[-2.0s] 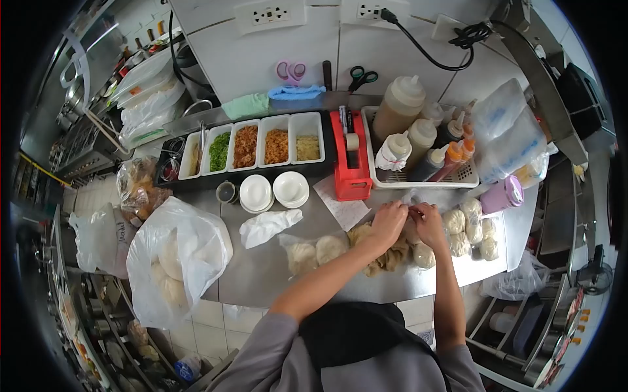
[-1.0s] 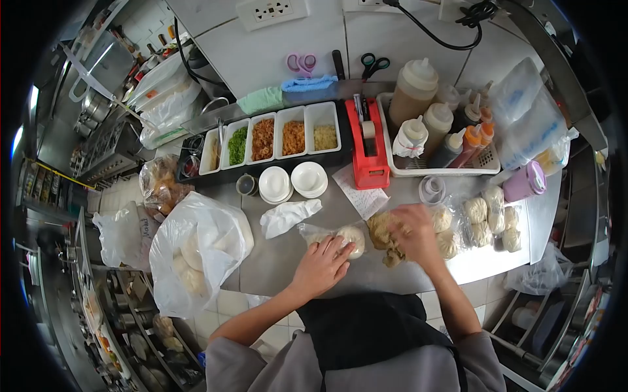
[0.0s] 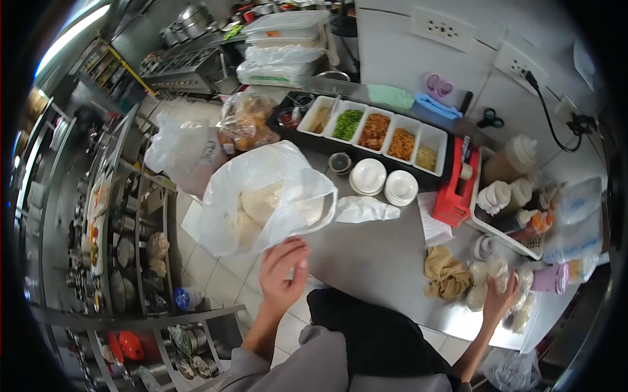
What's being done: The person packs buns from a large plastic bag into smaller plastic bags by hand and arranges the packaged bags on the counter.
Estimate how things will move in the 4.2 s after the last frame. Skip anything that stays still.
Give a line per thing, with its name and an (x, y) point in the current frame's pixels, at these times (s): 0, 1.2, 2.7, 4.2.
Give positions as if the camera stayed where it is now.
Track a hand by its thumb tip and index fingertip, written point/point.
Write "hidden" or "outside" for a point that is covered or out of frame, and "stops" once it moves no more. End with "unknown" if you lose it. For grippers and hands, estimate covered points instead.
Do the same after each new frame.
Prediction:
small clear bag of buns: (261, 204) (215, 212) (387, 260) (387, 266)
left hand: (301, 258)/(304, 249) (188, 218)/(191, 216) (381, 231)/(373, 231) (382, 247)/(366, 249)
right hand: (494, 280)/(515, 267) (280, 231)/(276, 219) (412, 277)/(420, 280) (418, 278)/(423, 281)

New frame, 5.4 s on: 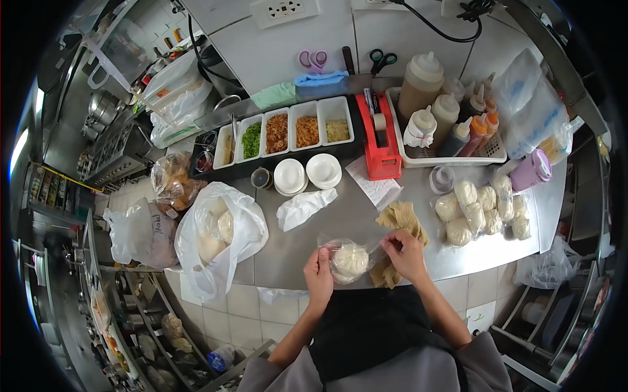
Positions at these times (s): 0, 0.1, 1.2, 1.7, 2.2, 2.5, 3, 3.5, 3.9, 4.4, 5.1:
small clear bag of buns: (349, 260) (347, 258) (340, 267) (347, 255) (347, 261) (346, 265) (346, 262) (335, 270) (321, 257) (330, 240) (336, 239)
left hand: (322, 249)/(334, 247) (318, 248)/(330, 247) (302, 246)/(316, 242) (322, 254)/(327, 248) (332, 266)/(328, 252) (342, 242)/(342, 238) (333, 267)/(329, 258) (377, 239)/(371, 237) (377, 238)/(371, 237) (390, 241)/(386, 240) (383, 217)/(378, 214)
right hand: (382, 242)/(388, 239) (383, 239)/(386, 238) (358, 254)/(358, 255) (367, 253)/(369, 235) (362, 254)/(366, 238) (360, 258)/(361, 239) (356, 267)/(364, 237) (359, 269)/(359, 254) (360, 269)/(360, 260) (357, 255)/(352, 246) (384, 260)/(380, 249)

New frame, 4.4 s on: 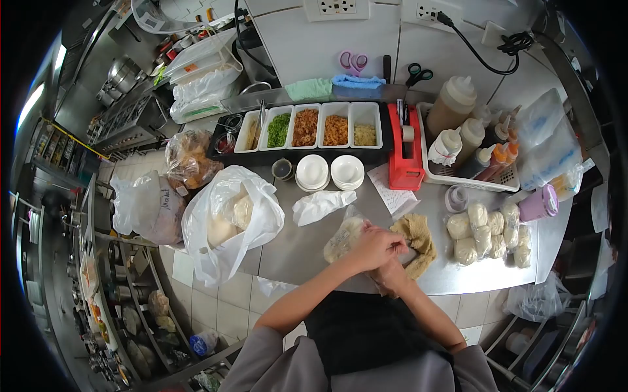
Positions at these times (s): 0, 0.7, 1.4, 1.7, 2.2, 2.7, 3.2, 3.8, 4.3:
small clear bag of buns: (344, 241) (350, 241) (355, 235) (357, 271) stops
left hand: (404, 250)/(400, 249) (400, 226)/(395, 222) (333, 221)/(329, 225) (326, 271)/(324, 266) (328, 292)/(328, 273) (326, 297)/(326, 281) (330, 292)/(330, 284) (337, 290)/(330, 291) (338, 288)/(329, 290)
right hand: (368, 259)/(365, 250) (395, 268)/(392, 257) (388, 224)/(384, 227) (392, 276)/(389, 276) (395, 275)/(388, 270) (384, 289)/(384, 277) (384, 286)/(384, 274) (421, 244)/(425, 239) (413, 159)/(422, 162)

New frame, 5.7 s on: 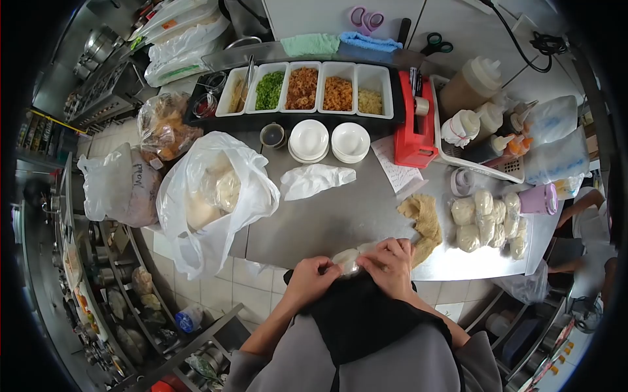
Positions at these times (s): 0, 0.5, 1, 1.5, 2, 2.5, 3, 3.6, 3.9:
small clear bag of buns: (353, 261) (356, 263) (371, 221) (371, 221) (371, 221) (371, 221) (377, 226) (510, 238) (532, 237)
left hand: (342, 267)/(332, 272) (342, 270)/(331, 274) (314, 215)/(307, 202) (441, 223)/(439, 217) (453, 187)/(450, 187) (396, 187)/(401, 178) (339, 223)/(359, 203) (347, 223)/(363, 193) (369, 232)/(384, 207)
right hand: (361, 261)/(368, 252) (356, 250)/(362, 243) (430, 206)/(433, 205) (462, 191)/(463, 193) (462, 193)/(457, 189) (461, 191)/(462, 181) (401, 233)/(412, 209) (487, 260)/(519, 243) (520, 242)/(543, 241)

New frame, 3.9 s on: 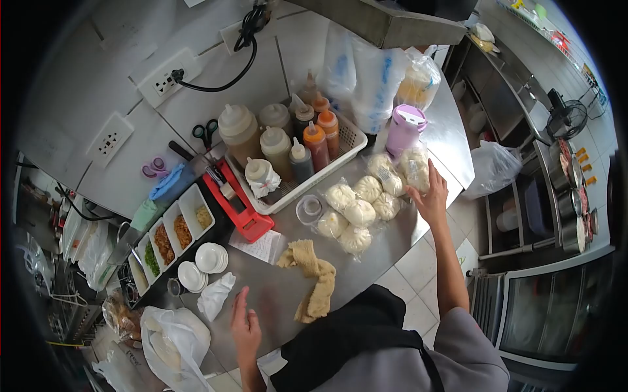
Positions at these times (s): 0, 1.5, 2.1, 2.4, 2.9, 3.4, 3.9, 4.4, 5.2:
small clear bag of buns: hidden (163, 350) (250, 322) (255, 312) (262, 315) (263, 318) (268, 322) (269, 323) (275, 317)
left hand: (250, 312)/(244, 289) (204, 369)/(208, 349) (238, 329)/(227, 319) (234, 321)/(230, 313) (233, 321)/(240, 321) (238, 322)/(247, 325) (234, 334)/(240, 335) (237, 334)/(248, 323) (262, 333)/(264, 324)
right hand: (412, 187)/(432, 161) (128, 339)/(133, 330) (272, 319)/(270, 302) (269, 294)/(270, 283) (287, 292)/(286, 289) (286, 309)/(281, 311) (277, 309)/(276, 308) (273, 308)/(278, 305) (281, 322)/(279, 291)

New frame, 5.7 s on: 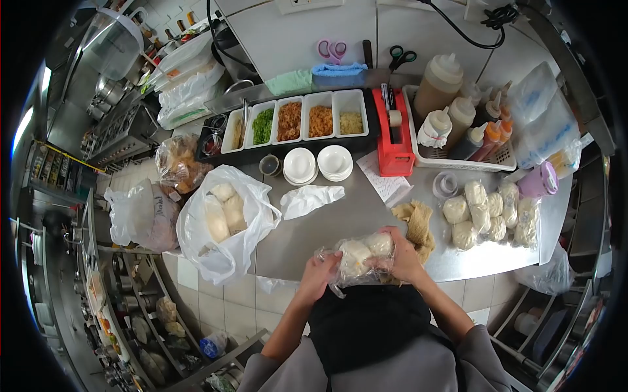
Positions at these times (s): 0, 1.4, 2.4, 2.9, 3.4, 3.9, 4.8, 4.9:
small clear bag of buns: (361, 256) (362, 256) (354, 248) (346, 243) (346, 250) (328, 247) (346, 231) (339, 236)
left hand: (337, 254)/(336, 256) (337, 247)/(333, 236) (330, 219)/(327, 211) (317, 245)/(317, 253) (333, 244)/(331, 233) (361, 222)/(349, 208) (336, 224)/(326, 224) (315, 238)/(303, 244)
right hand: (368, 261)/(383, 232) (378, 254)/(385, 235) (375, 252)/(377, 238) (362, 265)/(349, 237) (356, 269)/(350, 251) (367, 243)/(368, 228) (361, 237)/(360, 230) (366, 241)/(364, 236)

